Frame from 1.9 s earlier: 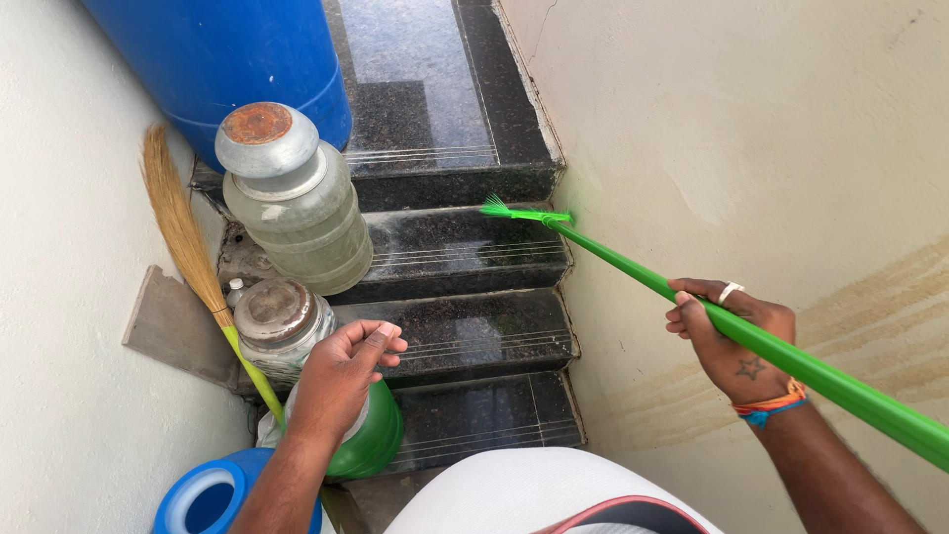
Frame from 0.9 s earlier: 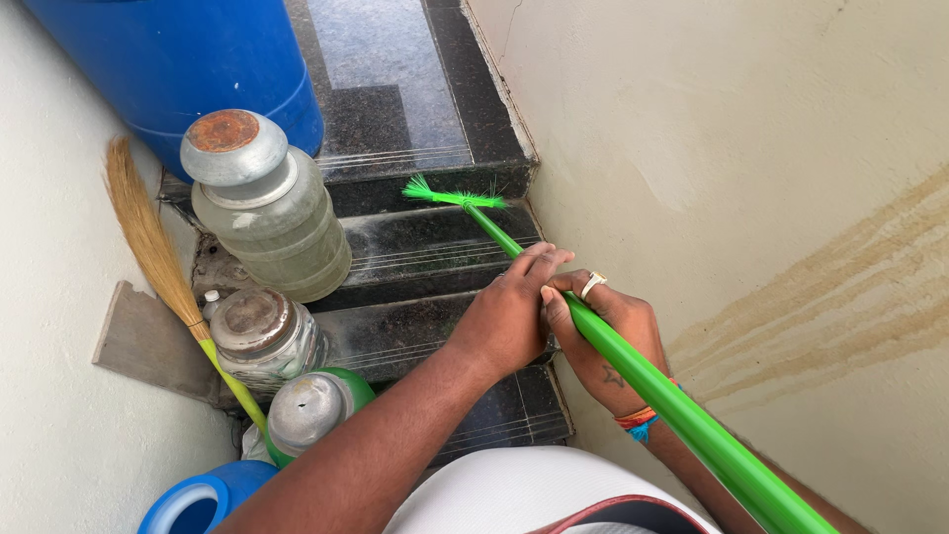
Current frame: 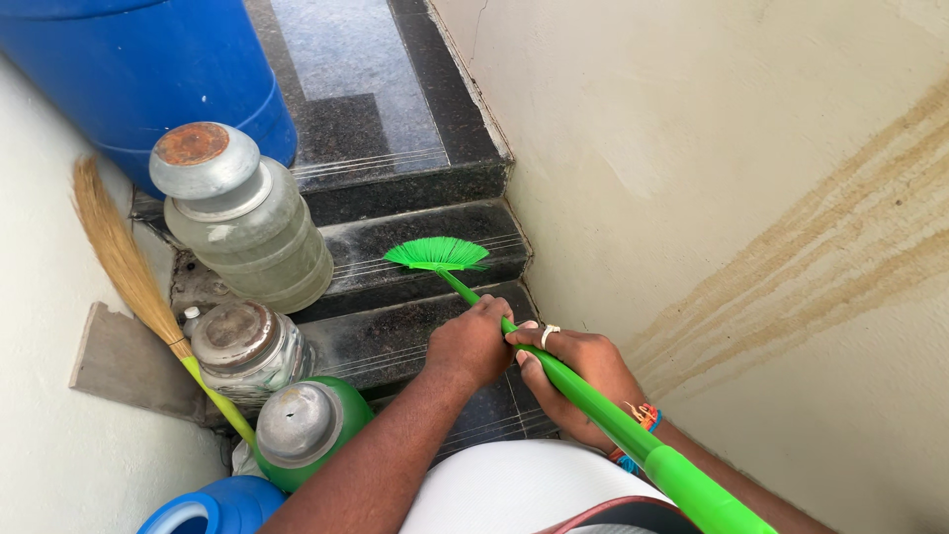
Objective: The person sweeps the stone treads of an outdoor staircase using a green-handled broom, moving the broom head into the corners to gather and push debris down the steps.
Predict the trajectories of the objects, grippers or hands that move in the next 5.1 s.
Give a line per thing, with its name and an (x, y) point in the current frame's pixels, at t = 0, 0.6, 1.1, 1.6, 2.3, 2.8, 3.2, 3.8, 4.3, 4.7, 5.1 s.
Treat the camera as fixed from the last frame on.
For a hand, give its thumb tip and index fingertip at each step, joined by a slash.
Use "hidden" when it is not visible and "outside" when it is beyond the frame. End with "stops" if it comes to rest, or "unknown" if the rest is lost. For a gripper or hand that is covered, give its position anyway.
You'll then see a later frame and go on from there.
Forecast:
green plastic broom: (526, 346) (539, 346) (561, 334) (521, 333) (608, 335) (599, 306) (538, 298) (503, 324) (493, 321) (482, 325) (499, 314)
left hand: (513, 338)/(500, 323) (533, 330)/(492, 343) (540, 296)/(512, 318) (502, 336)/(491, 311) (601, 337)/(578, 317) (576, 308)/(562, 285) (500, 294)/(505, 279) (489, 327)/(477, 294) (470, 317)/(466, 293) (461, 316)/(461, 293) (482, 311)/(483, 288)
right hand: (531, 364)/(519, 342) (566, 353)/(544, 340) (598, 350)/(583, 333) (531, 359)/(522, 333) (635, 354)/(621, 334) (660, 325)/(644, 304) (564, 330)/(549, 304) (516, 354)/(509, 326) (509, 353)/(499, 320) (484, 356)/(478, 323) (511, 343)/(504, 317)

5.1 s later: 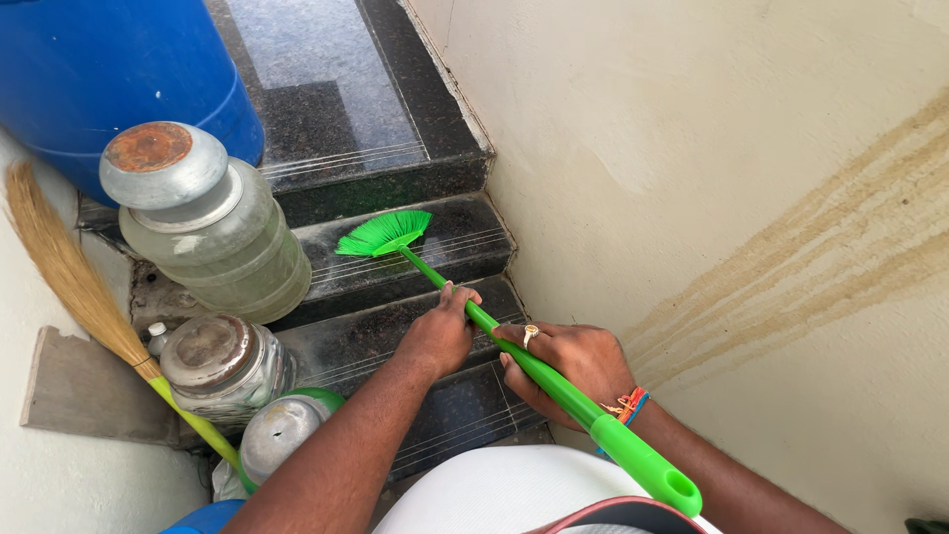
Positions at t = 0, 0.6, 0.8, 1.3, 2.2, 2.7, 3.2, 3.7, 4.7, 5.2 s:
green plastic broom: (494, 329) (568, 328) (585, 334) (674, 327) (599, 326) (697, 355) (639, 293) (625, 324) (566, 302) (587, 339)
left hand: (473, 325)/(473, 301) (533, 319)/(537, 288) (551, 324)/(552, 301) (641, 334)/(620, 311) (565, 325)/(558, 301) (685, 366)/(643, 342) (604, 288)/(593, 250) (596, 334)/(594, 307) (539, 311)/(529, 267) (567, 347)/(546, 347)
right hand: (510, 361)/(501, 334) (584, 358)/(582, 325) (611, 371)/(605, 341) (792, 354)/(757, 336) (626, 359)/(624, 332) (859, 400)/(839, 378) (674, 330)/(667, 309) (677, 369)/(667, 340) (590, 344)/(590, 317) (709, 363)/(697, 343)

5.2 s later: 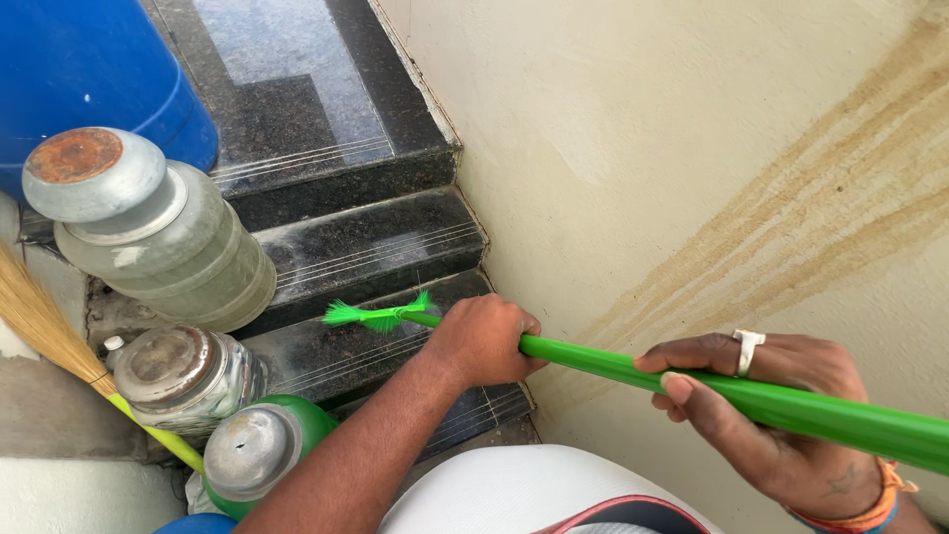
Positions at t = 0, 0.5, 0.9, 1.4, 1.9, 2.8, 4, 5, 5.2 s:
green plastic broom: (556, 352) (558, 285) (556, 326) (586, 361) (507, 366) (496, 363) (538, 388) (536, 396) (552, 415)
left hand: (541, 357)/(520, 357) (538, 289)/(527, 274) (548, 338)/(528, 315) (587, 379)/(555, 371) (498, 376)/(479, 366) (475, 371)/(470, 352) (515, 408)/(512, 384) (526, 413)/(528, 392) (548, 436)/(546, 416)
right hand: (672, 378)/(661, 356) (668, 325)/(666, 309) (604, 371)/(603, 345) (678, 356)/(670, 353) (532, 385)/(527, 366) (525, 390)/(518, 370) (580, 401)/(575, 394) (572, 416)/(567, 398) (598, 425)/(595, 409)

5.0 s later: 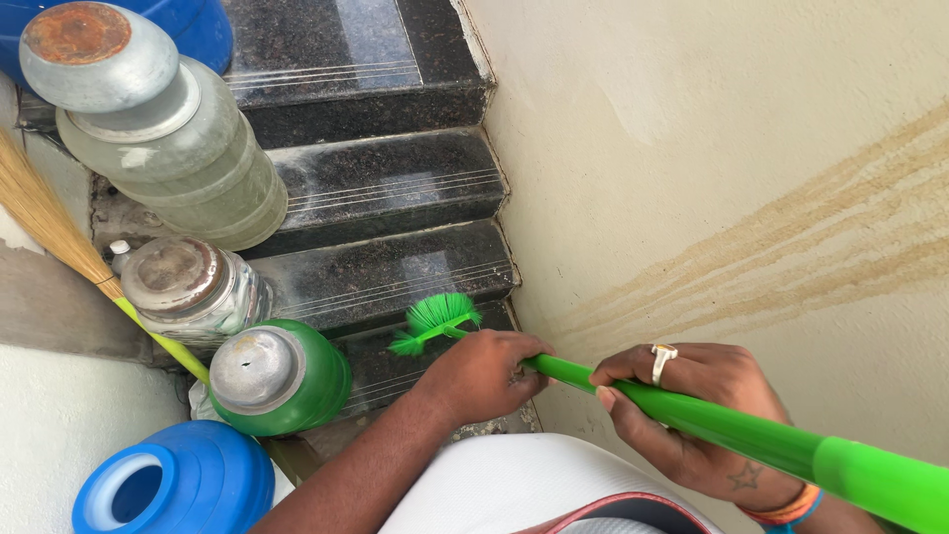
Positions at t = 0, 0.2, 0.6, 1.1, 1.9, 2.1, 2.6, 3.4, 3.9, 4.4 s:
green plastic broom: (560, 369) (578, 391) (570, 365) (550, 408) (527, 428) (537, 431) (554, 414) (631, 415) (696, 296) (564, 284)
left hand: (543, 383)/(547, 362) (566, 410)/(565, 389) (550, 376)/(542, 356) (539, 420)/(539, 408) (517, 446)/(511, 421) (533, 454)/(528, 429) (553, 435)/(540, 418) (609, 454)/(589, 422) (657, 316)/(662, 285) (538, 307)/(532, 287)
right hand: (606, 397)/(603, 379) (635, 411)/(634, 393) (675, 384)/(677, 374) (597, 435)/(604, 426) (528, 446)/(524, 430) (544, 451)/(540, 437) (572, 431)/(577, 420) (649, 423)/(649, 421) (838, 308)/(839, 299) (610, 292)/(600, 267)

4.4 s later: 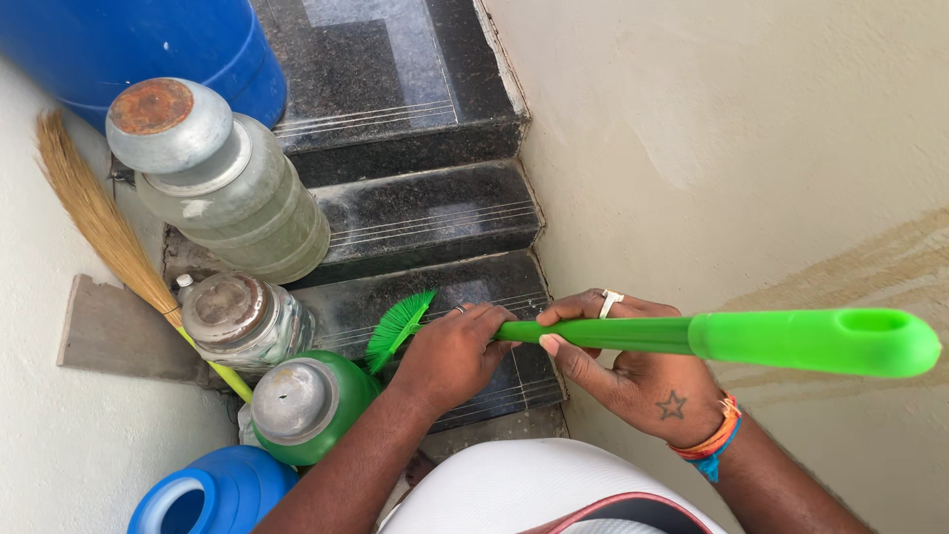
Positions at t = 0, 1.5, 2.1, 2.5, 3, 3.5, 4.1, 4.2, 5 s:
green plastic broom: (526, 331) (340, 105) (306, 166) (306, 140) (295, 158) (303, 179) (323, 152) (322, 165) (305, 138)
left hand: (512, 346)/(509, 326) (363, 120)/(354, 124) (334, 169)/(333, 175) (376, 132)/(383, 141) (350, 156)/(347, 152) (337, 176)/(336, 187) (385, 149)/(399, 161) (386, 158)/(397, 171) (337, 130)/(330, 148)
right hand: (549, 348)/(545, 323) (359, 85)/(360, 93) (380, 97)/(386, 116) (405, 56)/(410, 77) (412, 66)/(420, 69) outside/(443, 1) outside/(477, 19) (477, 7)/(490, 25) (508, 7)/(509, 7)

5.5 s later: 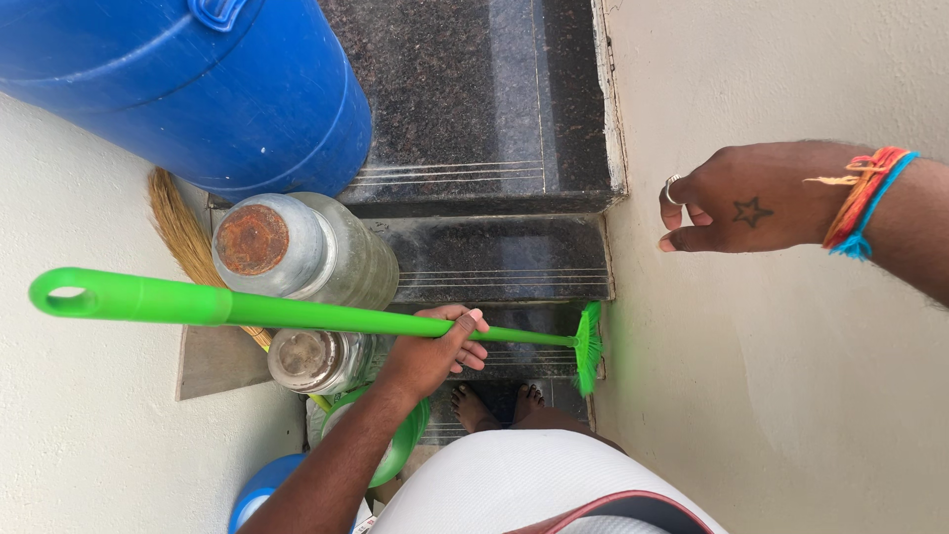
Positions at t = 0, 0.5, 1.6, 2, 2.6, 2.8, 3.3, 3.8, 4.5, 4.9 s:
green plastic broom: (393, 322) (314, 365) (404, 317) (392, 359) (269, 356) (281, 343) (421, 343) (374, 335) (299, 348) (370, 358)
left hand: (474, 313)/(484, 334) (381, 341)/(391, 343) (475, 311)/(483, 316) (441, 341)/(446, 343) (305, 328)/(323, 340) (346, 314)/(353, 333) (499, 328)/(495, 344) (430, 322)/(448, 327) (365, 328)/(373, 334) (443, 340)/(452, 344)
right hand: (666, 250)/(694, 227) (663, 258)/(678, 235) (662, 253)/(667, 221) (660, 257)/(660, 226) (658, 265)/(658, 231) (659, 268)/(655, 234) (665, 257)/(666, 222) (667, 256)/(669, 221) (665, 264)/(667, 228) (663, 259)/(661, 221)

